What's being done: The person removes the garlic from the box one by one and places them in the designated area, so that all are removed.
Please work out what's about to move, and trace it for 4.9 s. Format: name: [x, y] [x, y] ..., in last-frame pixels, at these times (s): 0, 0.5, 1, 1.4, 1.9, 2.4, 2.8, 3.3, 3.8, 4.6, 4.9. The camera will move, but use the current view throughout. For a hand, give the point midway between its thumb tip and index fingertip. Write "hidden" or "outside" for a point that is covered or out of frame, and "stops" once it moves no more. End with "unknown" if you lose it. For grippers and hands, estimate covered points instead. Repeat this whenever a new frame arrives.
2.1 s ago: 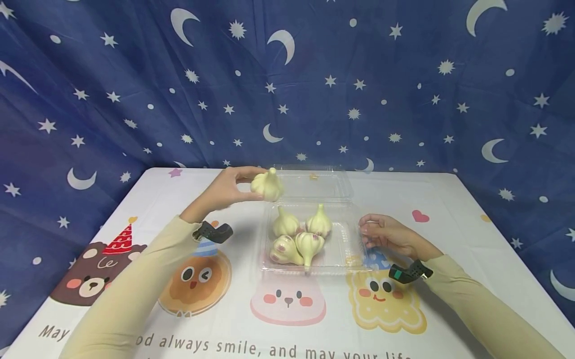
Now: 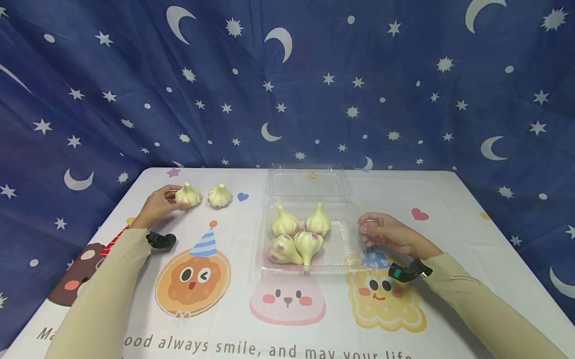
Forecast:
left hand: [186, 196] [186, 196] [186, 193] [186, 192] [183, 194] [170, 189] [178, 181] [211, 179] [262, 199] [286, 241] [286, 242]

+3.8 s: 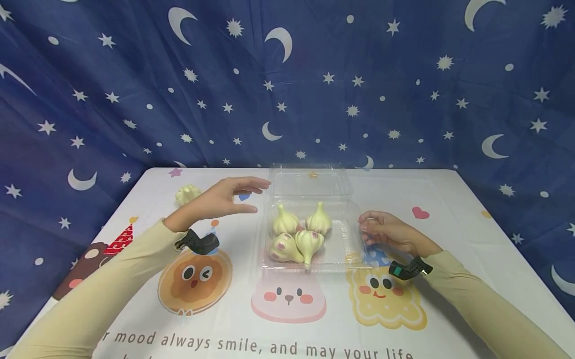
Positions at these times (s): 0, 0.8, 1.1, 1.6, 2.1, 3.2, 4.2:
garlic bulb: [285, 248] [285, 248] [286, 250] [290, 251] [305, 251] [311, 249] [264, 196]
left hand: [262, 198] [287, 240] [287, 240] [287, 252] [301, 250] [306, 247] [260, 194]

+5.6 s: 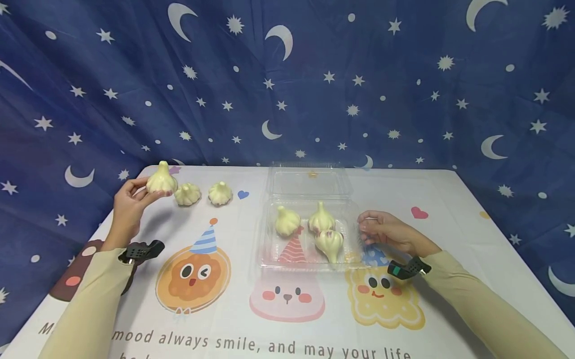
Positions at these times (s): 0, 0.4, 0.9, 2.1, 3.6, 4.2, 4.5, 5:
garlic bulb: [162, 181] [158, 190] [158, 198] [160, 203] stops
left hand: [157, 186] [154, 194] [156, 201] [156, 204] [158, 184] [230, 187] [255, 197] [278, 207]

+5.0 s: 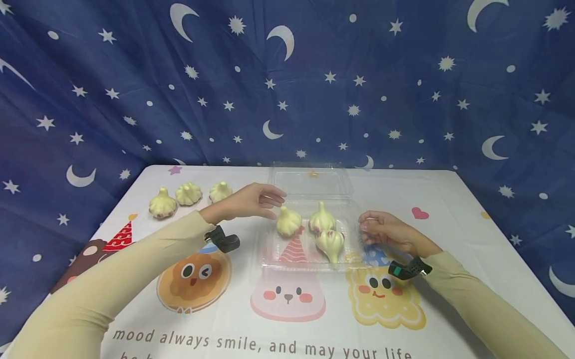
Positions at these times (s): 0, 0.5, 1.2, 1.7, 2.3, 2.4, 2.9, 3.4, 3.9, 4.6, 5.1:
garlic bulb: [288, 222] [294, 224] [298, 226] [298, 227] [298, 231] [299, 232] [303, 237] [306, 240] stops
left hand: [279, 207] [290, 213] [295, 218] [297, 221] [295, 227] [295, 227] [300, 232] [302, 237] [304, 238] stops

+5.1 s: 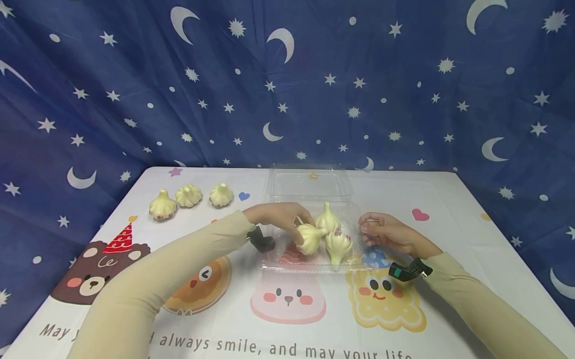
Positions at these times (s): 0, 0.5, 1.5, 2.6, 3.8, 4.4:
garlic bulb: [308, 238] [305, 224] [243, 187] [214, 206] [204, 212] [204, 211]
left hand: [307, 237] [304, 223] [242, 187] [212, 204] [202, 209] [201, 208]

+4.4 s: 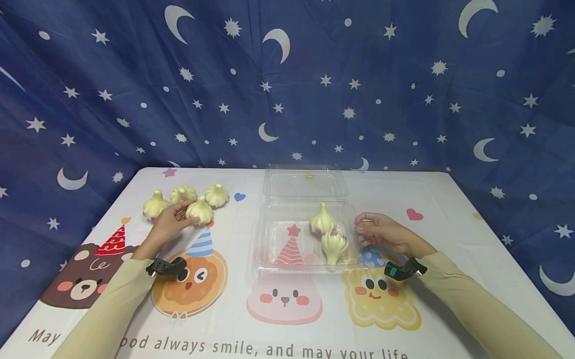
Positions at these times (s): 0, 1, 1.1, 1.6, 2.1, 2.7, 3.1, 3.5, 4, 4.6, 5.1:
left hand: [196, 209] [191, 206] [190, 203] [196, 195] [223, 193] [264, 202] [284, 205] [298, 206] [313, 211] [322, 214] [322, 217]

